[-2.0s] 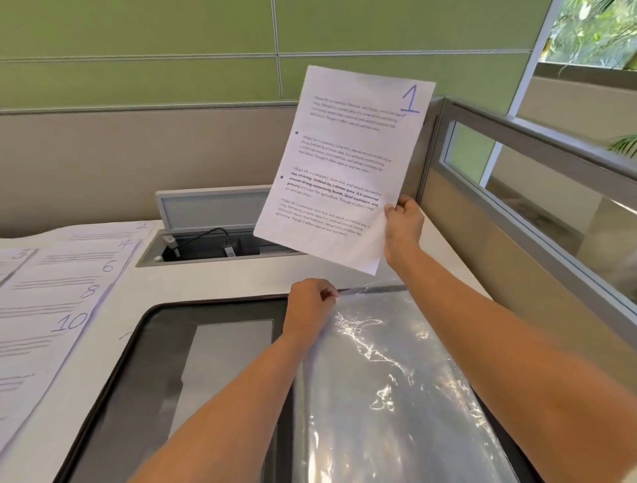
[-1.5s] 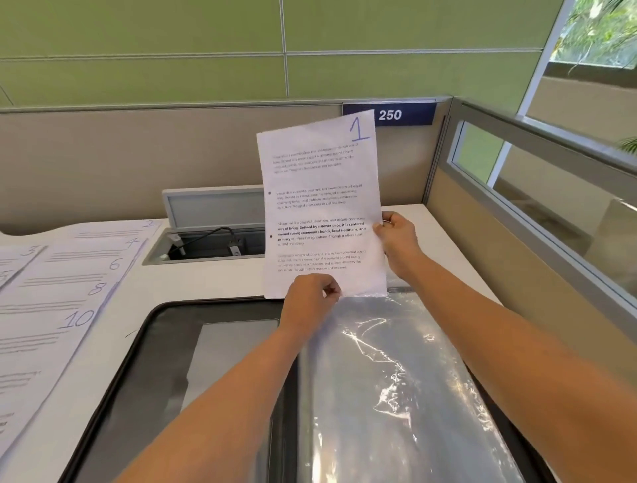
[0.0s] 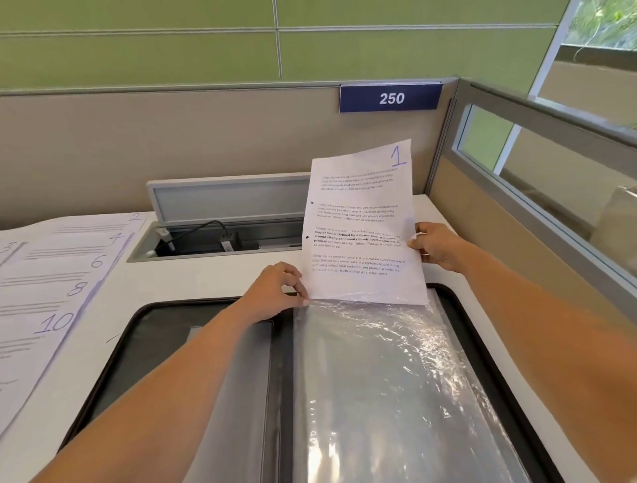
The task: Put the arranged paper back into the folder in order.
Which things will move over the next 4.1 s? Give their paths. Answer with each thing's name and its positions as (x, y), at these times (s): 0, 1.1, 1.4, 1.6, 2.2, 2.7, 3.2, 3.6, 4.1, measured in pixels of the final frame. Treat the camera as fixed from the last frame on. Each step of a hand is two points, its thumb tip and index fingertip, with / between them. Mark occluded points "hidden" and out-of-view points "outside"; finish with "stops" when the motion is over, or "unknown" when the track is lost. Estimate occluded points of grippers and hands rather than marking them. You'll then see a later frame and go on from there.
printed sheet numbered 1: (362, 227) (366, 256) stops
left hand: (308, 301)/(308, 298) (311, 302)/(310, 297) (309, 300)/(310, 298) (309, 298)/(308, 298) (308, 283)/(304, 274) (299, 292)/(296, 274) (306, 286)/(302, 277) (304, 284)/(303, 267) (309, 289)/(306, 276)
right hand: (409, 245)/(401, 235) (313, 296)/(309, 278) (316, 301)/(308, 288) (316, 301)/(308, 291) (316, 303)/(317, 305) (298, 302)/(297, 297) (303, 301)/(305, 298) (306, 299)/(300, 288) (315, 303)/(315, 291)

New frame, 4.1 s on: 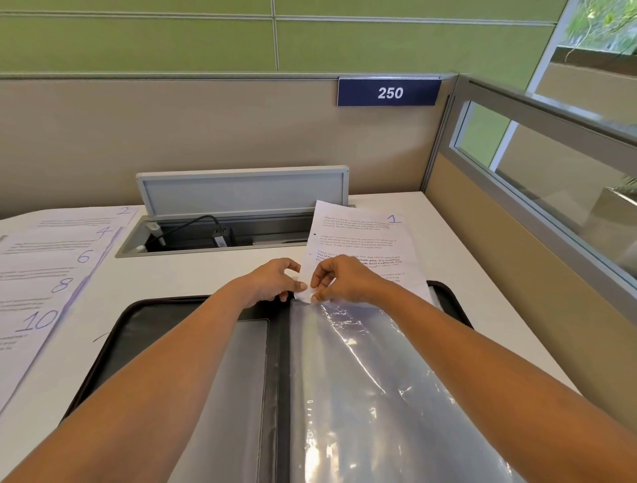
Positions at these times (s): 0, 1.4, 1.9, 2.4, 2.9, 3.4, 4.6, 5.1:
printed sheet numbered 1: (362, 256) (358, 248) (409, 149) (329, 349) (337, 339) (337, 339) (353, 354) (371, 358)
black zip folder with clear sleeves: (283, 393) (283, 393) (283, 393) (286, 423) (264, 406) (258, 408) (288, 386) (295, 373)
left hand: (306, 286)/(303, 273) (284, 283)/(285, 269) (259, 320)/(257, 309) (240, 383)/(197, 361) (237, 365)/(207, 330) (224, 387)/(177, 363) (190, 360)/(135, 350) (187, 335)/(159, 315)
right hand: (312, 300)/(312, 289) (404, 261)/(420, 243) (441, 196)/(453, 187) (407, 352)/(411, 331) (413, 345)/(434, 356) (426, 328)/(439, 311) (350, 352)/(355, 313) (357, 363)/(365, 324)

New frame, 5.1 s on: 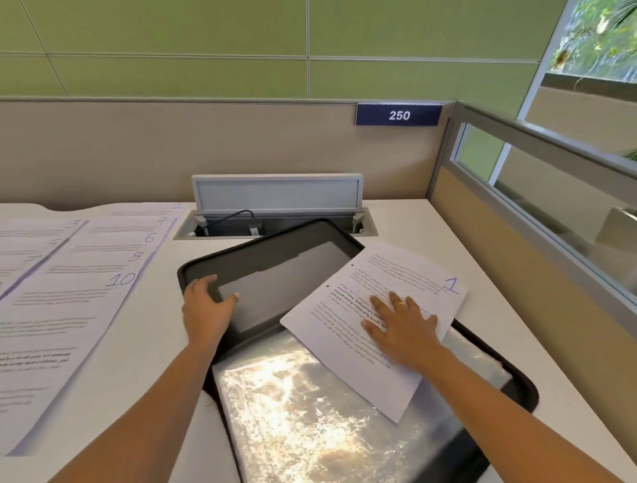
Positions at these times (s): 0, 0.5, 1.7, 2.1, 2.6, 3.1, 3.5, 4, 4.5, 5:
printed sheet numbered 1: (376, 319) (388, 306) (351, 270) (377, 279) (398, 299) (365, 303) (377, 304) (443, 317) (462, 317) (459, 318)
black zip folder with clear sleeves: (314, 339) (320, 302) (306, 264) (309, 266) (305, 269) (271, 276) stops
left hand: (235, 292)/(214, 276) (234, 228)/(221, 208) (240, 209)/(237, 198) (290, 266)/(292, 258) (306, 298)/(291, 276) (269, 307)/(255, 285) (274, 308)/(260, 289) (356, 326)/(336, 296) (338, 312)/(337, 309) (345, 308)/(343, 311)
right hand: (365, 319)/(373, 293) (370, 310)/(383, 285) (341, 266)/(354, 253) (361, 285)/(381, 270) (361, 328)/(364, 294) (308, 354)/(326, 302) (330, 358)/(333, 320) (364, 337)/(374, 311) (416, 316)/(402, 292) (409, 306)/(400, 283)

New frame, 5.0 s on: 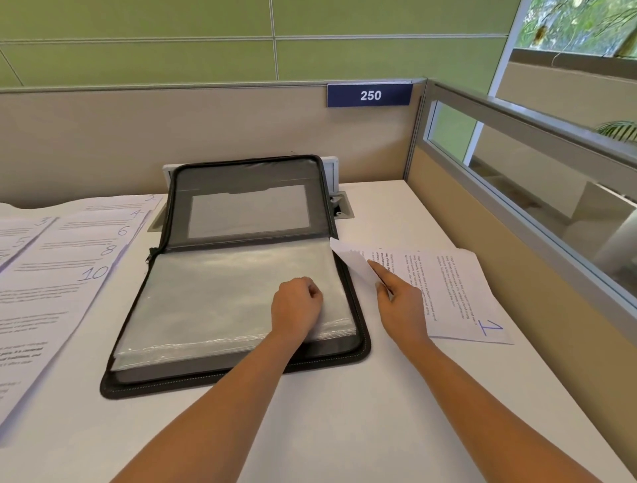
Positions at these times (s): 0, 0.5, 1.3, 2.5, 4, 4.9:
printed sheet numbered 1: (426, 291) (426, 291) (413, 284) (396, 283) (357, 281) (297, 285)
left hand: (318, 288)/(317, 292) (327, 290)/(320, 294) (322, 286)/(321, 290) (330, 260)/(313, 268) (310, 290)/(298, 264) (316, 287)/(308, 264)
right hand: (379, 283)/(370, 261) (379, 284)/(372, 263) (354, 294)/(330, 275) (316, 303)/(314, 281) (368, 261)/(373, 247) (375, 266)/(367, 253)

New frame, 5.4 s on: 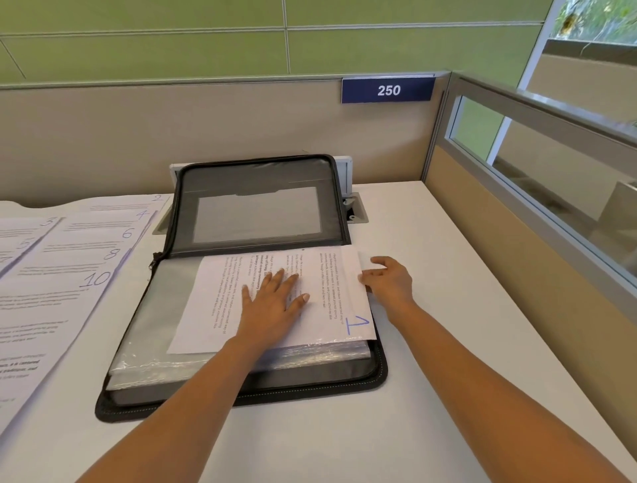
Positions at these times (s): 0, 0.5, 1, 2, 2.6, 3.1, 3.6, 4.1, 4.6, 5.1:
printed sheet numbered 1: (277, 299) (263, 298) (261, 296) (249, 300) (234, 302) (234, 303) (225, 293) (244, 249) (250, 216) (250, 216)
left hand: (304, 292)/(295, 269) (292, 291)/(280, 268) (287, 289)/(275, 267) (280, 292)/(270, 270) (281, 298)/(271, 275) (277, 303)/(270, 282) (282, 312)/(275, 306) (257, 243)/(263, 222) (223, 307)/(204, 283) (214, 325)/(203, 296)
right hand: (362, 277)/(368, 262) (339, 275)/(341, 270) (336, 284)/(337, 273) (334, 282)/(330, 276) (316, 308)/(301, 288) (348, 298)/(329, 309) (342, 268)/(344, 265) (269, 290)/(257, 252) (279, 269)/(281, 242) (285, 293)/(293, 267)

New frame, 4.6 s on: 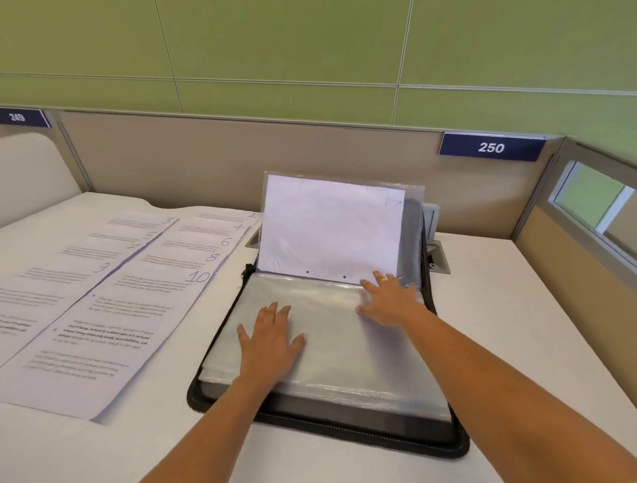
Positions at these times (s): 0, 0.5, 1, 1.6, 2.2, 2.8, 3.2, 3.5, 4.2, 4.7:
printed sheet numbered 2: (227, 214) (227, 214) (227, 214) (227, 214) (227, 214) (222, 215) (226, 206) (242, 212) (270, 187) (359, 212)
left hand: (303, 329)/(288, 302) (298, 345)/(285, 314) (269, 315)/(261, 297) (170, 254)/(167, 243) (174, 248)/(171, 234) (174, 247)/(170, 233) (174, 247)/(170, 233) (174, 247)/(170, 233) (174, 249)/(171, 235) (194, 239)/(196, 225)
right hand: (357, 303)/(361, 278) (361, 329)/(371, 304) (323, 310)/(332, 296) (218, 241)/(231, 234) (228, 225)/(250, 217) (240, 213)/(246, 219) (245, 209)/(251, 214) (261, 186)/(264, 194) (289, 175)/(292, 181) (385, 219)/(387, 216)

